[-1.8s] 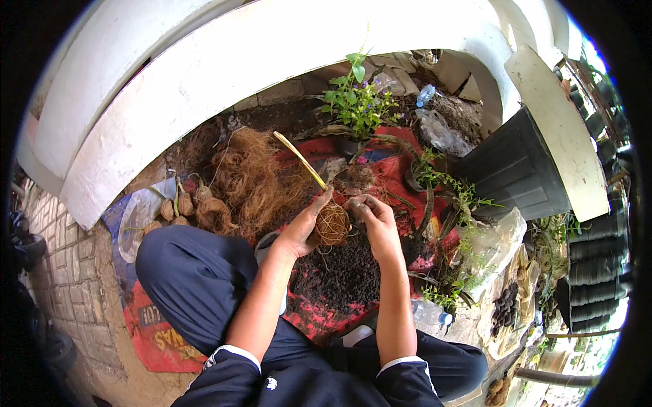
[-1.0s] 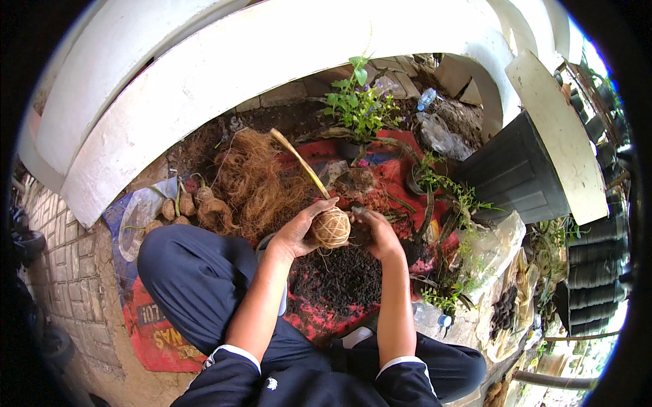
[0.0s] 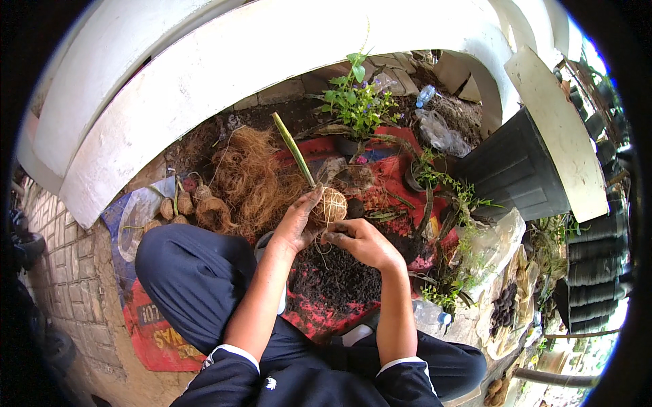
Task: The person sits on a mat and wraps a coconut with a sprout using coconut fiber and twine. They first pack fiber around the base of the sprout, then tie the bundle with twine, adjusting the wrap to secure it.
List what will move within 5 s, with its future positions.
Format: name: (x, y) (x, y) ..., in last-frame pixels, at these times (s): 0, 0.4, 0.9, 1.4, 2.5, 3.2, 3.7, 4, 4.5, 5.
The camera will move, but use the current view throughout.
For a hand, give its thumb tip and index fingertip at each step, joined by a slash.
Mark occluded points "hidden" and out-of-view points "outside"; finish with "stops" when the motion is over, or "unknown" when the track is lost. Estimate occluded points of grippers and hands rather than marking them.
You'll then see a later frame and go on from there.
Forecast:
fiber-wrapped ball with green sprout: (328, 207) (320, 217) (333, 222) (332, 210) (335, 222) (327, 205) (330, 227) (334, 222) (319, 208) (336, 223)
thin beige twine: (325, 234) (341, 226) (358, 200) (327, 231) (356, 205) (328, 235) (350, 209) (348, 211) (323, 240) (354, 206)
left hand: (316, 187)/(328, 190) (306, 187)/(328, 198) (327, 194)/(345, 202) (325, 193)/(326, 195) (330, 199)/(342, 202) (312, 186)/(322, 191) (326, 198)/(337, 202) (330, 201)/(338, 201) (299, 182)/(326, 192) (328, 200)/(340, 203)
right hand: (330, 237)/(327, 239) (349, 212)/(340, 214) (369, 196)/(362, 195) (333, 226)/(329, 224) (363, 203)/(358, 206) (332, 242)/(327, 246) (360, 205)/(351, 206) (354, 213)/(346, 216) (328, 248)/(324, 253) (363, 201)/(355, 201)

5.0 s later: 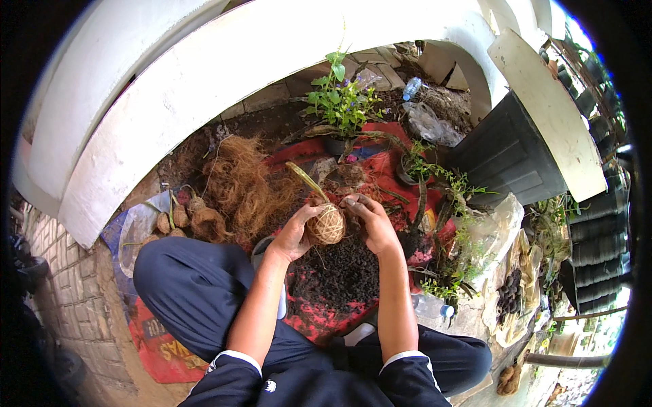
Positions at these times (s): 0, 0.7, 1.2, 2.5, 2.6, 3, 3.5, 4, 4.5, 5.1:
fiber-wrapped ball with green sprout: (326, 224) (311, 213) (312, 209) (302, 210) (302, 210) (301, 222) (325, 231) (317, 230) (318, 220) (322, 228)
thin beige twine: (343, 206) (312, 234) (311, 235) (301, 236) (300, 238) (324, 230) (342, 196) (337, 197) (342, 199) (343, 201)
left hand: (316, 202)/(329, 204) (298, 195)/(310, 195) (298, 193)/(303, 191) (283, 188)/(304, 196) (282, 188)/(307, 196) (290, 191)/(317, 199) (321, 202)/(335, 207) (307, 196)/(324, 201) (303, 194)/(321, 199) (311, 198)/(325, 203)
right hand: (351, 199)/(344, 200) (317, 237)/(313, 234) (314, 242)/(310, 245) (307, 246)/(299, 244) (303, 250)/(296, 250) (325, 224)/(313, 227) (351, 194)/(341, 197) (355, 195)/(346, 194) stops

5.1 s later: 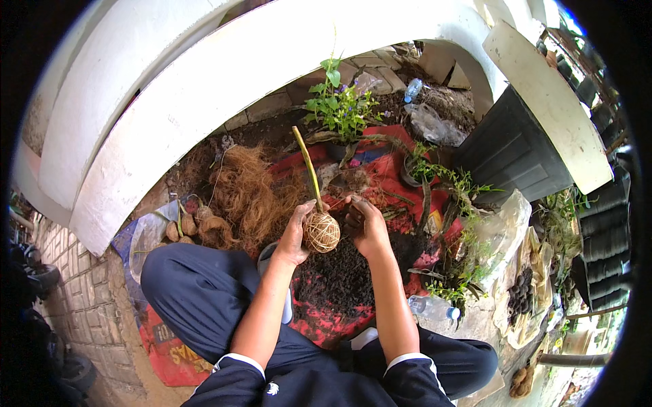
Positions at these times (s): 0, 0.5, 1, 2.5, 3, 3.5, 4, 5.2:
fiber-wrapped ball with green sprout: (321, 232) (326, 221) (324, 245) (313, 231) (310, 230) (319, 238) (314, 241) (313, 234)
thin beige twine: (342, 205) (352, 202) (353, 212) (349, 224) (342, 225) (334, 216) (333, 225) (337, 204)
left hand: (309, 203)/(324, 208) (316, 212)/(329, 204) (320, 208)/(342, 230) (288, 200)/(319, 206) (296, 206)/(315, 206) (323, 221)/(329, 216) (325, 235)/(326, 228) (303, 204)/(317, 206)
right hand: (357, 199)/(349, 198) (369, 198)/(362, 197) (382, 204)/(376, 204) (378, 219)/(385, 186) (342, 216)/(344, 217) (341, 216)/(342, 212) (341, 227)/(341, 218) (342, 208)/(345, 207)

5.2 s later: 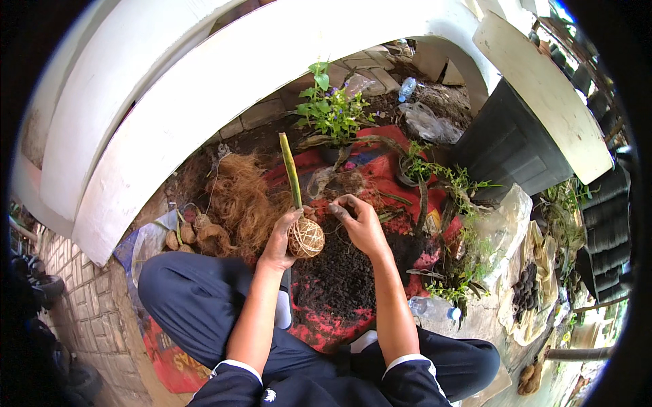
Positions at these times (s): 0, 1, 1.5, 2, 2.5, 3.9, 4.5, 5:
thin beige twine: (328, 208) (318, 225) (315, 222) (321, 221) (345, 209) (339, 202) (323, 221) (339, 214)
left hand: (294, 209)/(309, 210) (301, 215)/(313, 212) (301, 218)/(309, 210) (297, 224)/(309, 217) (283, 205)/(302, 211) (304, 227)/(310, 223) (299, 222)/(313, 216) (300, 217)/(310, 216)
right hand: (333, 211)/(337, 210) (318, 223)/(321, 222) (319, 221)/(320, 216) (326, 221)/(328, 215) (376, 206)/(368, 215) (352, 199)/(347, 203) (320, 221)/(318, 211) (336, 205)/(338, 205)

